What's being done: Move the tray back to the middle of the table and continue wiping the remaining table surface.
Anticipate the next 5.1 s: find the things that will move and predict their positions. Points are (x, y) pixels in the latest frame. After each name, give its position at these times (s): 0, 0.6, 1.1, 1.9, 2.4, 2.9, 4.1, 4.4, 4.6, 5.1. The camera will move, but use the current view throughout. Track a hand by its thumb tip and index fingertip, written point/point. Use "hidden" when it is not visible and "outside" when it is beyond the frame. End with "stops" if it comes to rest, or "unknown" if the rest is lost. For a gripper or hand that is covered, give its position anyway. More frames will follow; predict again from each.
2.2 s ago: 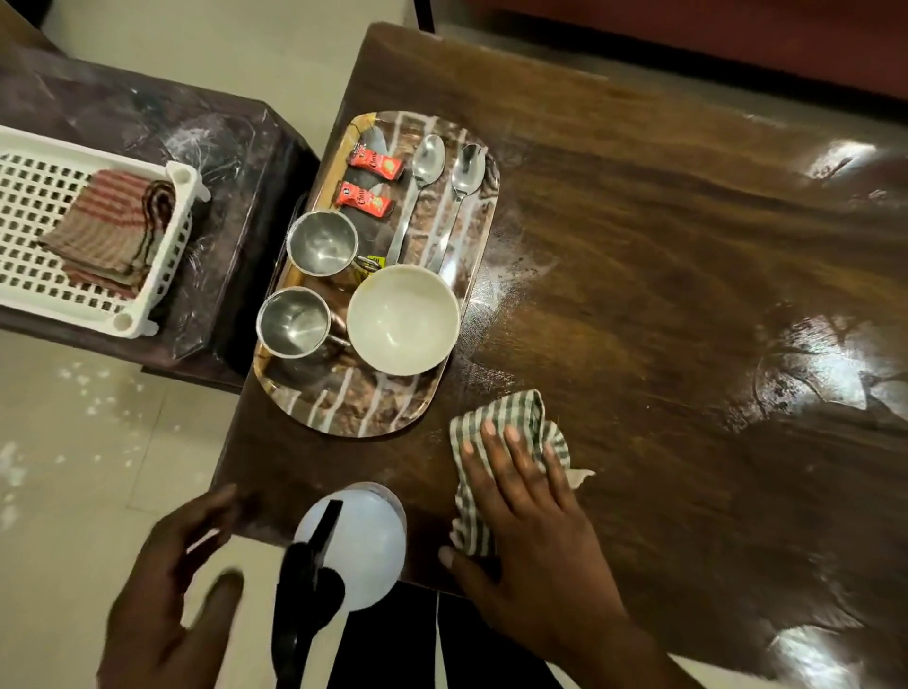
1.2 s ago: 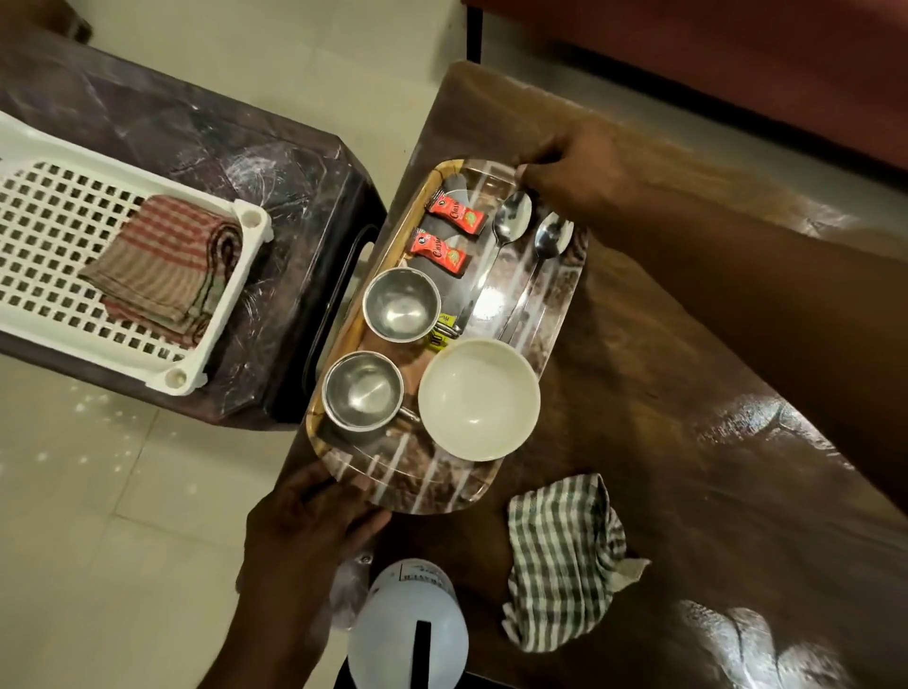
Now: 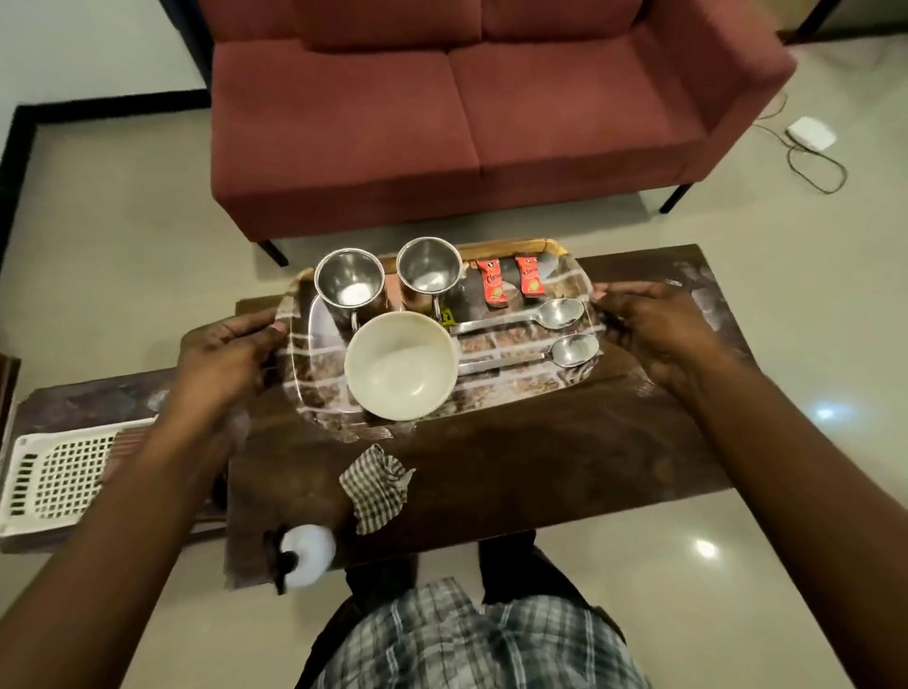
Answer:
patterned serving tray with dishes: (440, 338) (525, 345) (512, 370) stops
green and white checked cloth: (376, 487) (376, 487) (376, 487) (376, 487) (376, 487) (376, 487) (371, 478) (378, 459) (380, 414) (345, 338)
white spray bottle with black trigger: (301, 555) (301, 555) (301, 555) (301, 555) (301, 555) (301, 555) (292, 503) (289, 490) (290, 468) (298, 439)
left hand: (282, 331)/(293, 320) (420, 340)/(431, 327) (427, 371)/(427, 364) (435, 379)/(435, 373) (437, 376)/(443, 366) (348, 454)/(354, 443) unknown
right hand: (592, 301)/(590, 295) (626, 331)/(626, 328) (593, 358)/(596, 356) (589, 366)/(591, 363) (558, 352)/(554, 344) (425, 442)/(417, 430) (356, 517)/(353, 479) (360, 498)/(363, 461) (356, 441)/(362, 407) (316, 366)/(322, 340)

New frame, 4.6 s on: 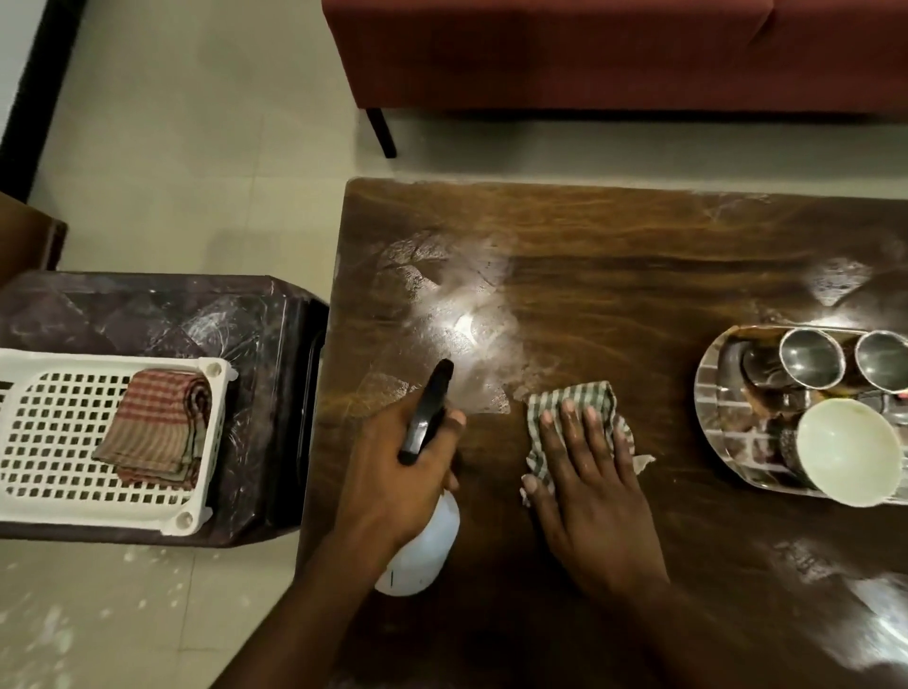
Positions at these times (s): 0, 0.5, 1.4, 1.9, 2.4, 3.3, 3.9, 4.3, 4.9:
green and white checked cloth: (579, 433) (534, 277) (476, 184) (410, 214) (544, 287) (338, 341) (538, 396) (535, 557) (542, 681)
white spray bottle with black trigger: (421, 511) (439, 461) (385, 414) (370, 467) (381, 546) (340, 671) outside outside outside
left hand: (452, 411)/(457, 435) (461, 345)/(461, 379) (392, 290)/(396, 316) (377, 345)/(383, 366) (395, 429)/(394, 460) (337, 563)/(329, 612) (383, 596)/(378, 632) (409, 682)/outside outside
right hand: (536, 477)/(552, 416) (482, 322)/(492, 276) (438, 202)/(449, 161) (415, 248)/(400, 207) (517, 326)/(517, 278) (331, 417)/(306, 371) (485, 437)/(503, 384) (543, 613)/(516, 553) outside/(531, 687)

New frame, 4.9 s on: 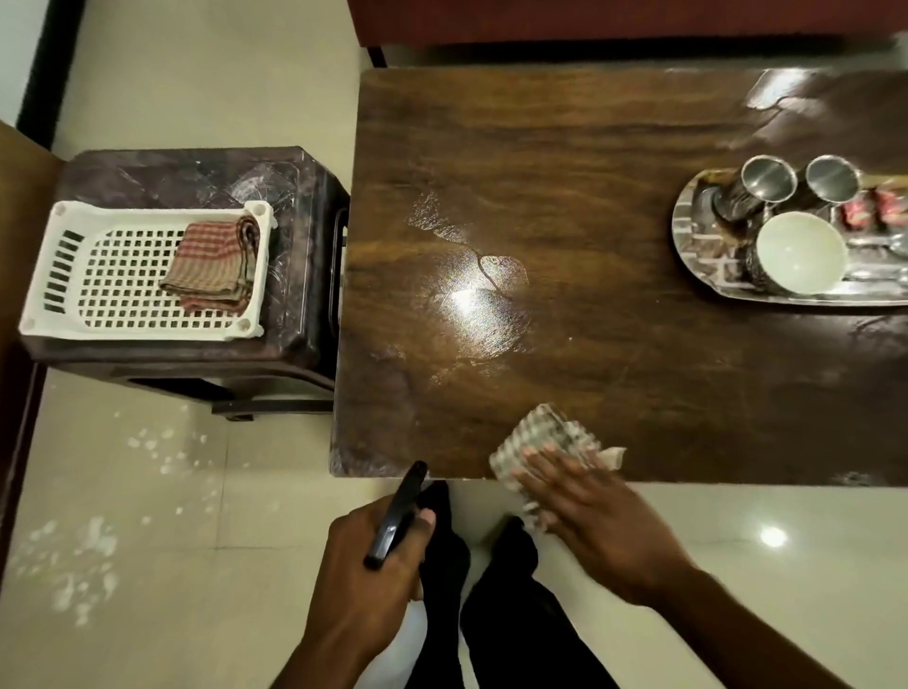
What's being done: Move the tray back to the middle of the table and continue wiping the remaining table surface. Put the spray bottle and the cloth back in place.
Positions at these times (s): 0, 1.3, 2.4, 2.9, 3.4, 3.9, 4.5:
green and white checked cloth: (549, 455) (369, 439) (434, 499) (291, 570) outside outside (149, 227)
white spray bottle with black trigger: (396, 611) (293, 600) (26, 681) hidden hidden outside outside
left hand: (422, 509)/(418, 545) (320, 505)/(330, 526) outside/(60, 505) unknown
right hand: (561, 504)/(540, 455) (391, 490)/(345, 467) (449, 474)/(425, 443) (285, 514)/(297, 441) outside outside (154, 212)/(165, 197)

